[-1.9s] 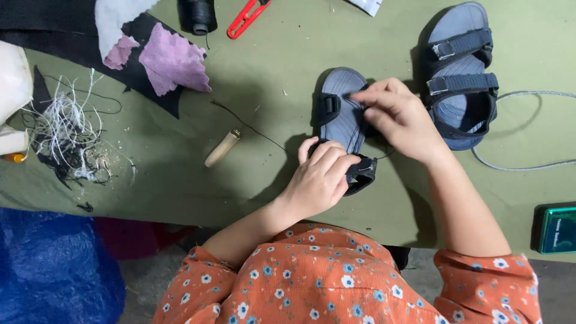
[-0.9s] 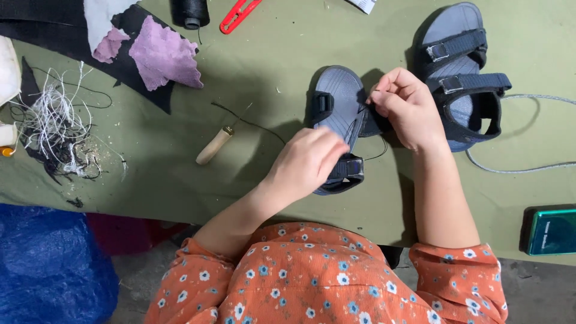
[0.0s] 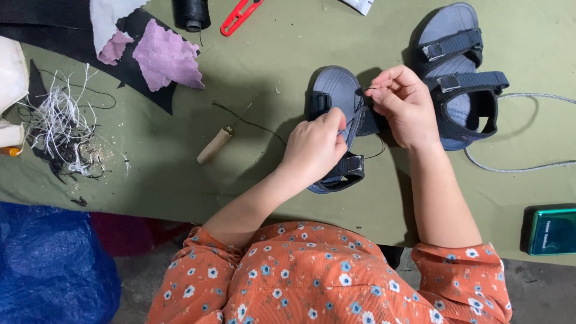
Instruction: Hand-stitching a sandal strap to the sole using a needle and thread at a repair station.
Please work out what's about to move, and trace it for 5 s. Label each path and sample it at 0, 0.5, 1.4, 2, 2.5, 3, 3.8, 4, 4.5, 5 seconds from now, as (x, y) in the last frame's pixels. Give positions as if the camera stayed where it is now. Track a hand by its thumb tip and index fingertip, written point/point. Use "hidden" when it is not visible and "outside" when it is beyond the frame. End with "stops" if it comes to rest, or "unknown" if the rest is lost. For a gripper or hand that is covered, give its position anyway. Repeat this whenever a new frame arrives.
navy sandal with black straps: (345, 126) (345, 126) (340, 130) (331, 133) (330, 132) (330, 135) (309, 141) (300, 140) (264, 145) (267, 152)
length of black thread: (359, 106) (346, 117) (346, 109) (352, 108) (373, 146) (362, 110) (342, 48) (342, 48) (325, 61) (351, 96)
left hand: (336, 137)/(338, 132) (299, 126)/(301, 117) (333, 124)/(331, 121) (329, 125)/(342, 105) (323, 122)/(334, 109) (323, 121)/(332, 112) (294, 98)/(294, 96) (296, 79)/(303, 77) (305, 76)/(319, 69) (306, 85)/(323, 86)
right hand: (372, 91)/(377, 83) (369, 88)/(370, 83) (363, 94)/(368, 89) (342, 117)/(343, 87) (425, 38)/(428, 18) unknown

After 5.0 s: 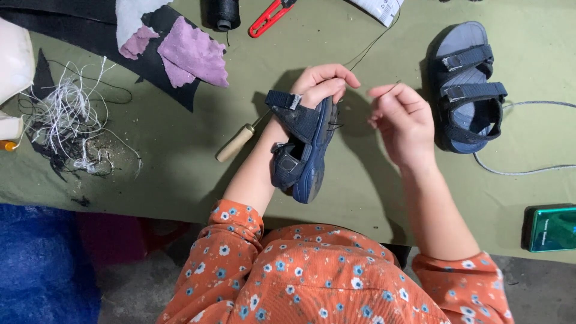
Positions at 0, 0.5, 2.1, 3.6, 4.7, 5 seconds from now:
navy sandal with black straps: (304, 145) (304, 151) (300, 158) (350, 150) stops
length of black thread: (376, 97) (363, 134) hidden (353, 67) (357, 55) (358, 53)
left hand: (341, 83)/(356, 85) (346, 98)/(347, 104) (343, 94)/(349, 108) (328, 57)/(338, 65) (344, 33)/(348, 42) (336, 27)/(343, 39)
right hand: (378, 103)/(375, 96) (386, 136)/(417, 150) unknown

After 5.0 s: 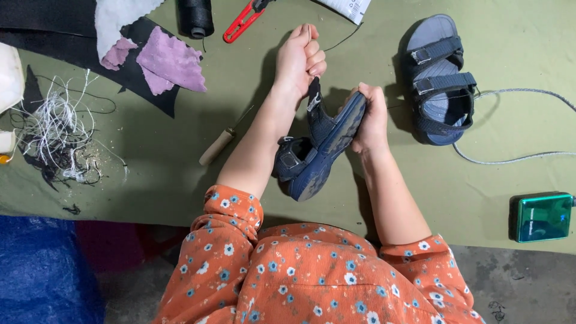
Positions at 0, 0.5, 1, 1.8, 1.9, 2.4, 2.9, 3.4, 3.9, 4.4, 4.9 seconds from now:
navy sandal with black straps: (325, 145) (323, 144) (324, 145) (325, 143) (325, 143) (323, 144) (318, 126) (324, 122) (316, 121) stops
length of black thread: (326, 51) (308, 70) (274, 130) (314, 83) (314, 84) (312, 89) (309, 57) (274, 73) stops
left hand: (306, 27)/(312, 38) (299, 11)/(308, 23) (257, 123)/(255, 135) (308, 32)/(317, 43) (308, 31)/(317, 42) (311, 24)/(324, 37) (288, 66)/(289, 51) (327, 99)/(315, 77) (278, 103)/(273, 75) (284, 118)/(293, 103) (290, 130)/(298, 116)
right hand: (363, 87)/(359, 106) (362, 88)/(359, 108) (364, 82)/(355, 107) (365, 83)/(360, 101) (364, 83)/(360, 102) (363, 84)/(360, 103) (379, 72)/(354, 85) (377, 73)/(356, 87) (374, 76)/(356, 81) (372, 77)/(354, 79) (371, 80)/(354, 81)

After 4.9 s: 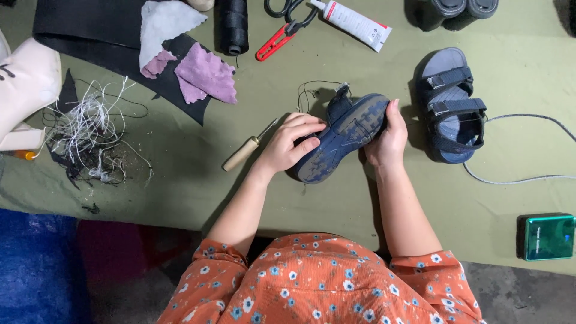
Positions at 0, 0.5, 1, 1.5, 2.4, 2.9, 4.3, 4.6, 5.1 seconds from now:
navy sandal with black straps: (340, 137) (339, 134) (334, 133) (334, 132) (338, 129) (337, 128) (339, 143) (356, 149) (357, 152)
length of black thread: (309, 86) (309, 86) (350, 119) (352, 127) (446, 102) (505, 87) stops
left hand: (317, 142)/(325, 130) (323, 158)/(322, 132) (320, 152)/(318, 132) (322, 152)/(318, 131) (319, 147)/(315, 128) (321, 147)/(316, 129) (321, 144)/(332, 133) (261, 104)/(273, 98) (362, 110)/(363, 86)
right hand: (393, 102)/(376, 102) (377, 110)/(396, 87) (350, 120)/(360, 112) (352, 125)/(360, 126) unknown

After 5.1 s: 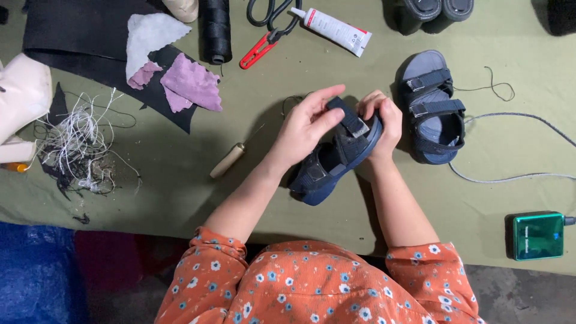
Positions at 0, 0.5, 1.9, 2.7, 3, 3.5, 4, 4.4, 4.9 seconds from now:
navy sandal with black straps: (337, 155) (342, 146) (342, 150) (317, 151) (317, 153) (331, 164) (335, 165) stops
wooden-handled awl: (232, 157) (232, 157) (232, 157) (228, 133) (306, 115) hidden hidden hidden hidden
left hand: (339, 114)/(339, 89) (387, 203)/(395, 202) (336, 202)/(331, 178) (192, 138)/(197, 128) (277, 100)/(282, 88) (345, 122)/(329, 151) (358, 131)/(336, 156) stops
right hand: (385, 102)/(363, 119) (401, 101)/(371, 114) (399, 99)/(358, 121) (343, 98)/(337, 93) (358, 159)/(359, 132) (362, 182)/(363, 140) stops

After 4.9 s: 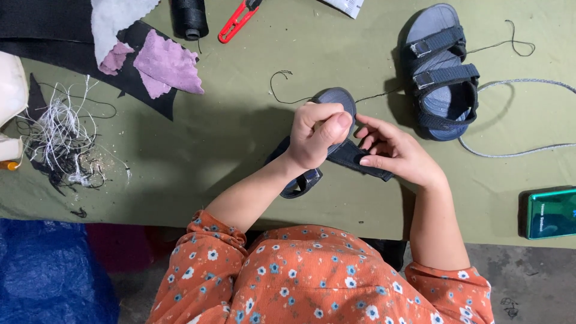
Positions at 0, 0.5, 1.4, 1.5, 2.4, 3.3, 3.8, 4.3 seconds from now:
navy sandal with black straps: (329, 149) (329, 149) (305, 136) stops
wooden-handled awl: hidden hidden (334, 129) hidden hidden (355, 118) (352, 130) (348, 141)
left hand: (348, 114)/(328, 143) (347, 113)/(327, 142) (363, 117)/(352, 146) (366, 113)/(353, 143) (364, 110)/(364, 121) (387, 116)/(398, 120) (442, 141)/(467, 133) (381, 139)/(379, 144)
right hand: (360, 165)/(359, 120) (361, 165)/(359, 119) (366, 154)/(362, 122) (376, 131)/(364, 110) (325, 125)/(323, 128) (339, 135)/(331, 134) (352, 145)/(340, 136) (348, 149)/(337, 141)

